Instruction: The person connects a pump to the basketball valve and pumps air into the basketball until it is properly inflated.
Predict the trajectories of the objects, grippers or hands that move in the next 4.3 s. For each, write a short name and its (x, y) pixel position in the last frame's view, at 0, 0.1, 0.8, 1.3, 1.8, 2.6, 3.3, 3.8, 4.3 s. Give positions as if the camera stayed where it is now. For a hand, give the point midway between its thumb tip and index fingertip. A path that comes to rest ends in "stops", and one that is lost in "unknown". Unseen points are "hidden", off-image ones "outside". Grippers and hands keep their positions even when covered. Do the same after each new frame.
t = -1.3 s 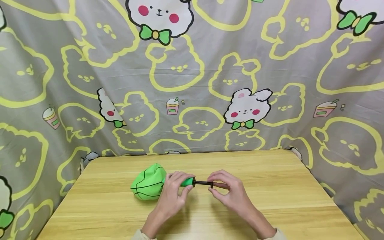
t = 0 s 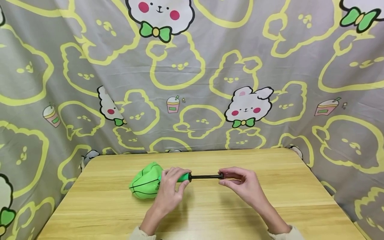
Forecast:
green and black hand pump: (187, 177) (187, 177) (192, 181) (195, 183) (193, 181) (188, 177) (187, 177) (189, 179) (193, 182)
left hand: (190, 178) (191, 178) (197, 182) (200, 185) (197, 182) (191, 178) (191, 179) (192, 181) (196, 184)
right hand: (220, 178) (219, 179) (208, 185) (203, 186) (209, 184) (223, 179) (222, 177) (214, 183) (207, 185)

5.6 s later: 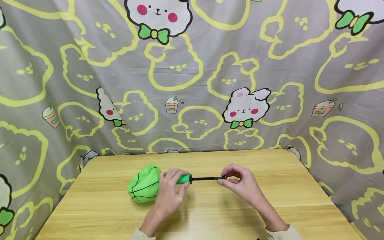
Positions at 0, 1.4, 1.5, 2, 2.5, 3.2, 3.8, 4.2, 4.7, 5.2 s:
green and black hand pump: (187, 179) (191, 183) (192, 183) (194, 185) (191, 181) (185, 177) (189, 181) (192, 183) (194, 185) (192, 182)
left hand: (190, 181) (195, 186) (195, 186) (197, 187) (194, 183) (188, 179) (192, 182) (195, 185) (198, 187) (195, 184)
right hand: (220, 181) (208, 186) (207, 187) (203, 188) (209, 184) (221, 179) (213, 183) (206, 186) (202, 188) (208, 186)

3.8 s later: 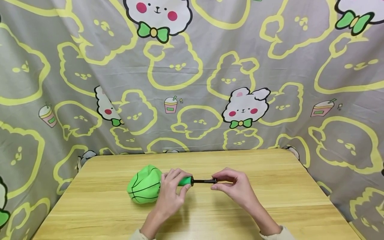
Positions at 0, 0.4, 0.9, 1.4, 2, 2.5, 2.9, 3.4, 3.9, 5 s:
right hand: (213, 183) (206, 186) (202, 188) (208, 186) (221, 181) (223, 180) (216, 183) (208, 185) (202, 187) (221, 181)

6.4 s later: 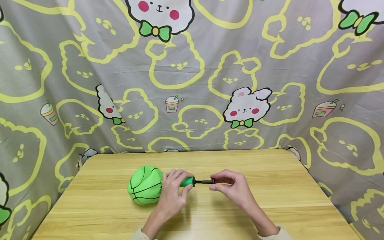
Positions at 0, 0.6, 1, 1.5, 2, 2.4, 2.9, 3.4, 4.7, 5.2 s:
right hand: (211, 184) (203, 187) (204, 187) (211, 184) (223, 180) (224, 178) (216, 182) (208, 185) (214, 185) (227, 183)

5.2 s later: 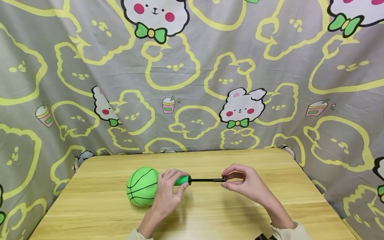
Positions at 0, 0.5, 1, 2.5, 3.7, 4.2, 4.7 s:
right hand: (223, 181) (222, 179) (216, 182) (205, 183) (220, 178) (215, 180) (207, 182)

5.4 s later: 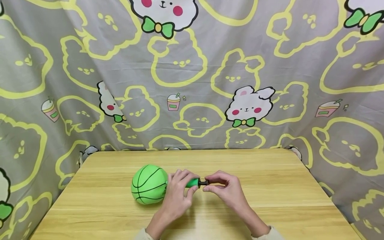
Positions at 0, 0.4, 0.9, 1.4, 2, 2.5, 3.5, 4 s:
green and black hand pump: (195, 183) (196, 182) (191, 178) (187, 175) (189, 177) (192, 180) (193, 181) (187, 176)
left hand: (199, 184) (199, 184) (194, 180) (190, 177) (193, 179) (196, 181) (196, 182) (191, 178)
right hand: (205, 185) (207, 185) (215, 182) (226, 178) (220, 180) (210, 183) (209, 184) (218, 180)

